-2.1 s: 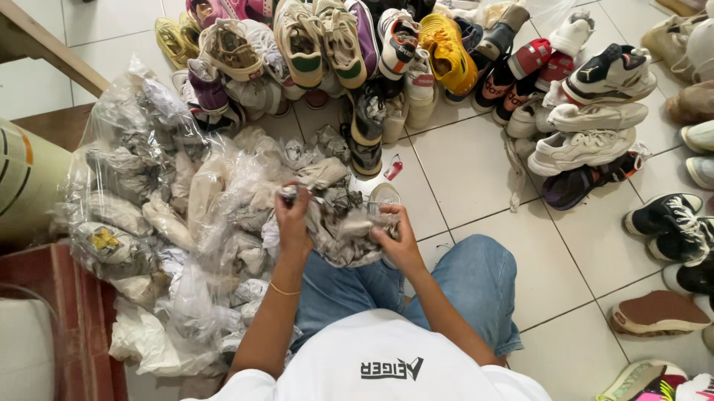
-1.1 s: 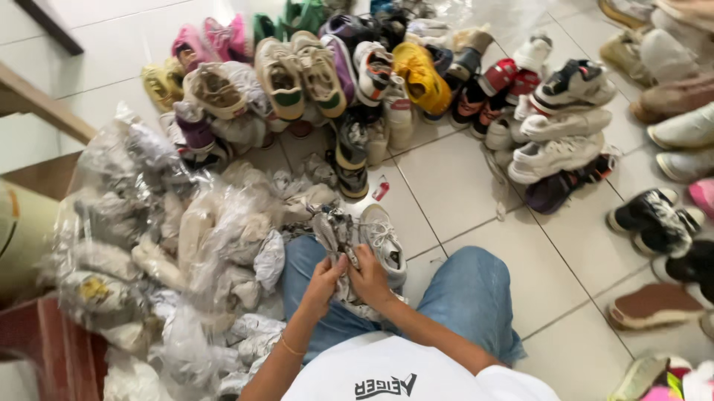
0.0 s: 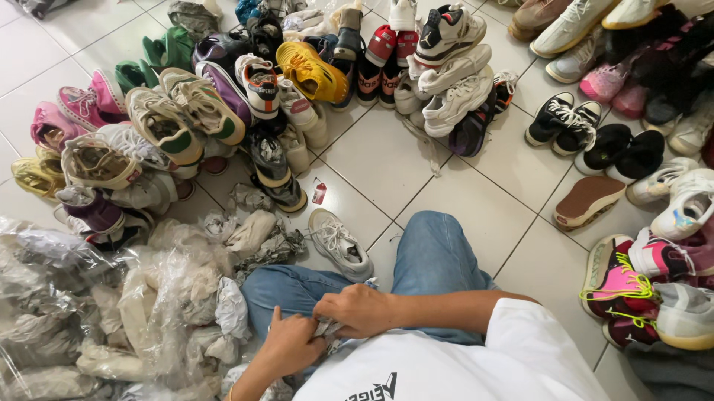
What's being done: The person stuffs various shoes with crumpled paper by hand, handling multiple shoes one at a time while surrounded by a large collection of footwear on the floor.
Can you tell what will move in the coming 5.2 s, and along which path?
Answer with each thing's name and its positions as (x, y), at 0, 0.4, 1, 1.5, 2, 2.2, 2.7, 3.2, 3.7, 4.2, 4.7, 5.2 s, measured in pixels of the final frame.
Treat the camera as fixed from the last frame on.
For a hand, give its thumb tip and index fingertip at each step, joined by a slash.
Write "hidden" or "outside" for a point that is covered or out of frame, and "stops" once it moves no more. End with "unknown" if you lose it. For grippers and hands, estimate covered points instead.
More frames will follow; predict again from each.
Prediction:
white lace-up sneaker: (340, 245) (340, 245) (340, 245) (340, 245) (340, 245) (340, 245) (340, 245) (340, 245) (340, 245) (339, 240) (336, 229) (335, 231)
crumpled newspaper wad: (330, 330) (336, 348) (321, 273) (349, 345) (334, 297) (373, 286) (424, 190) (355, 245) (318, 232) (384, 227) (355, 245) (354, 242)
torn crumpled newspaper piece: hidden hidden hidden hidden hidden (243, 249) (247, 268) (225, 270) stops
left hand: (320, 339)/(305, 345) (329, 336)/(313, 349) (314, 272)/(310, 281) (347, 345)/(322, 350) (273, 274)/(280, 288) (210, 242)/(204, 257) (284, 272)/(274, 273) (337, 249)/(321, 218) (288, 228)/(321, 212) (359, 252)/(346, 244) (343, 241)/(338, 240) (345, 243)/(343, 238)
right hand: (332, 330)/(320, 314) (324, 331)/(334, 328) (314, 294)/(333, 260) (350, 346)/(363, 339) (359, 315)/(347, 308) (361, 301)/(370, 296) (442, 151)/(431, 161) (355, 254)/(344, 240) (318, 271)/(305, 237) (381, 230)/(389, 218) (353, 263)/(352, 258) (355, 254)/(357, 243)

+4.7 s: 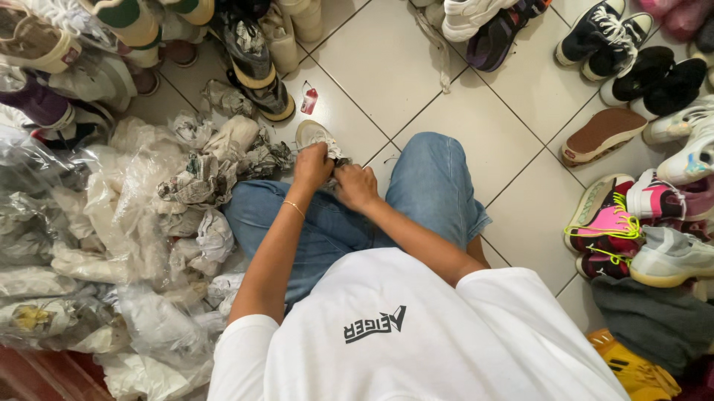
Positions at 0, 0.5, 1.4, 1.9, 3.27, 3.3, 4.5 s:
white lace-up sneaker: (321, 146) (317, 147) (311, 147) (318, 154) (328, 1) outside outside
left hand: (328, 160)/(323, 158) (330, 162)/(328, 157) (331, 169)/(337, 167) (330, 173)/(334, 166) (280, 184)/(276, 182) stops
right hand: (338, 185)/(337, 180) (340, 176)/(344, 164) (339, 186)/(337, 171) (350, 211)/(328, 177) (340, 48)/(352, 48) (338, 33)/(348, 34) (365, 33)/(380, 3)

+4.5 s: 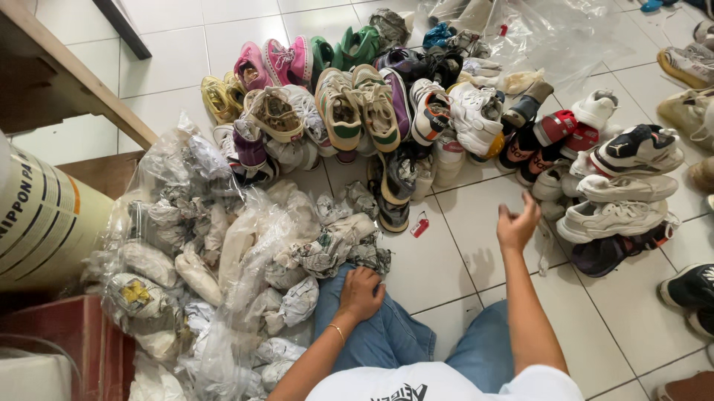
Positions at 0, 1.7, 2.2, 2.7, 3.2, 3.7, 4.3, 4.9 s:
white sneaker with black stripes and orange collar: (660, 232) (682, 215) (673, 216) (667, 259) (591, 293) (440, 268) (430, 275) (431, 272)
right hand: (503, 205)/(526, 191) (638, 238)/(661, 225) (641, 244)/(649, 245) (627, 265)/(622, 276) (560, 317)/(575, 322) (425, 305)/(440, 303) (427, 302)/(430, 291) (430, 297)/(436, 286)

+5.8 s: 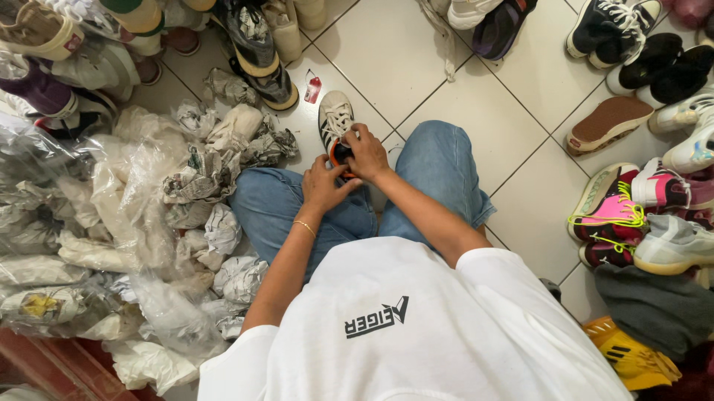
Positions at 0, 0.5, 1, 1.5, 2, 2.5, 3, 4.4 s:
white sneaker with black stripes and orange collar: (338, 134) (334, 137) (317, 147) (305, 157) (304, 144) (301, 131) (422, 91) (422, 91)
crumpled white paper ball: (195, 118) (195, 118) (195, 118) (195, 118) (174, 115) (233, 86) (329, 145) (315, 179)
left hand: (359, 180)/(346, 169) (353, 169)/(344, 146) (349, 198)/(348, 172) (284, 145)/(276, 144) (196, 112)/(195, 113) (235, 113)/(229, 100) (327, 170)/(284, 130) (315, 191)/(324, 158)
right hand: (348, 159)/(345, 140) (348, 124)/(345, 113) (350, 156)/(347, 138) (352, 141)/(353, 131) (351, 138)/(353, 134) (335, 135)/(345, 108) (340, 157)/(341, 120) (339, 171)/(325, 168)

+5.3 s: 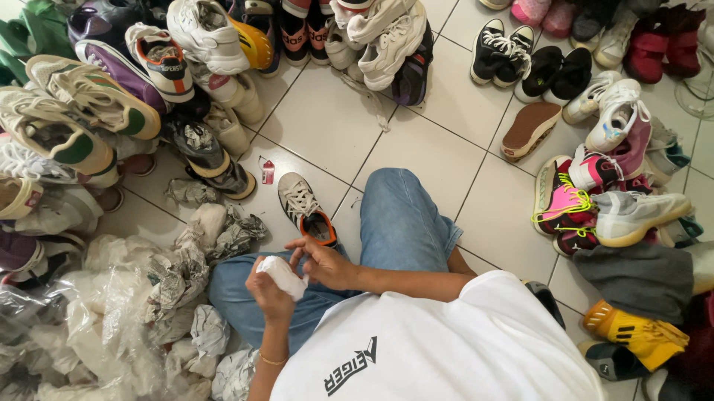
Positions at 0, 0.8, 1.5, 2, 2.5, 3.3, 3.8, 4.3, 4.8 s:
white sneaker with black stripes and orange collar: (306, 209) (306, 209) (306, 209) (306, 209) (339, 196) (322, 225) (318, 221) (314, 217) (309, 215)
crumpled white paper ball: (282, 277) (293, 270) (299, 267) (330, 232) (337, 232) (319, 245) (320, 245) (318, 253) (318, 244)
left hand: (253, 275)/(287, 278) (266, 271)/(277, 256) (262, 271)/(292, 253) (306, 234)/(301, 224) (314, 232)/(302, 221) (310, 236)/(303, 227) (309, 234)/(301, 225) (307, 236)/(300, 224) (307, 235)/(298, 220)
right hand: (302, 266)/(286, 248) (295, 287)/(274, 251) (304, 284)/(293, 254) (326, 240)/(328, 213) (331, 234)/(335, 219) (326, 250)/(321, 244) (316, 260)/(317, 230) (316, 252)/(313, 247) (323, 251)/(323, 238)

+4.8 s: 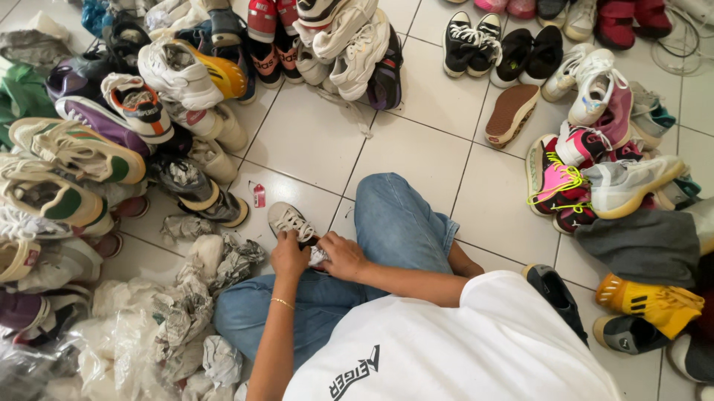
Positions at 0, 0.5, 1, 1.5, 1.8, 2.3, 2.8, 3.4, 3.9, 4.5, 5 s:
white sneaker with black stripes and orange collar: (293, 229) (291, 235) (290, 237) (290, 240) (288, 242) (288, 213) (206, 32) (215, 48) (209, 49) stops
crumpled white paper ball: (317, 256) (319, 251) (314, 257) (314, 255) (314, 257) (314, 205) (238, 48) (232, 39) hidden hidden hidden
left hand: (307, 249)/(295, 235) (315, 254)/(293, 244) (319, 264)/(295, 247) (312, 263)/(294, 249) (283, 267)/(272, 262) (270, 281)/(254, 280) (264, 276)/(255, 276) (264, 274)/(255, 275) (267, 276)/(257, 277) (256, 285)/(250, 282) (164, 374)/(157, 375)
right hand: (324, 262)/(321, 249) (324, 262)/(330, 243) (325, 271)/(329, 265) (328, 280)/(326, 260) (324, 278)/(324, 263) (316, 226)/(327, 215) (245, 74)/(252, 59) (252, 81)/(260, 45) (358, 180)/(364, 175) (351, 173)/(356, 171) (353, 173)/(354, 169)

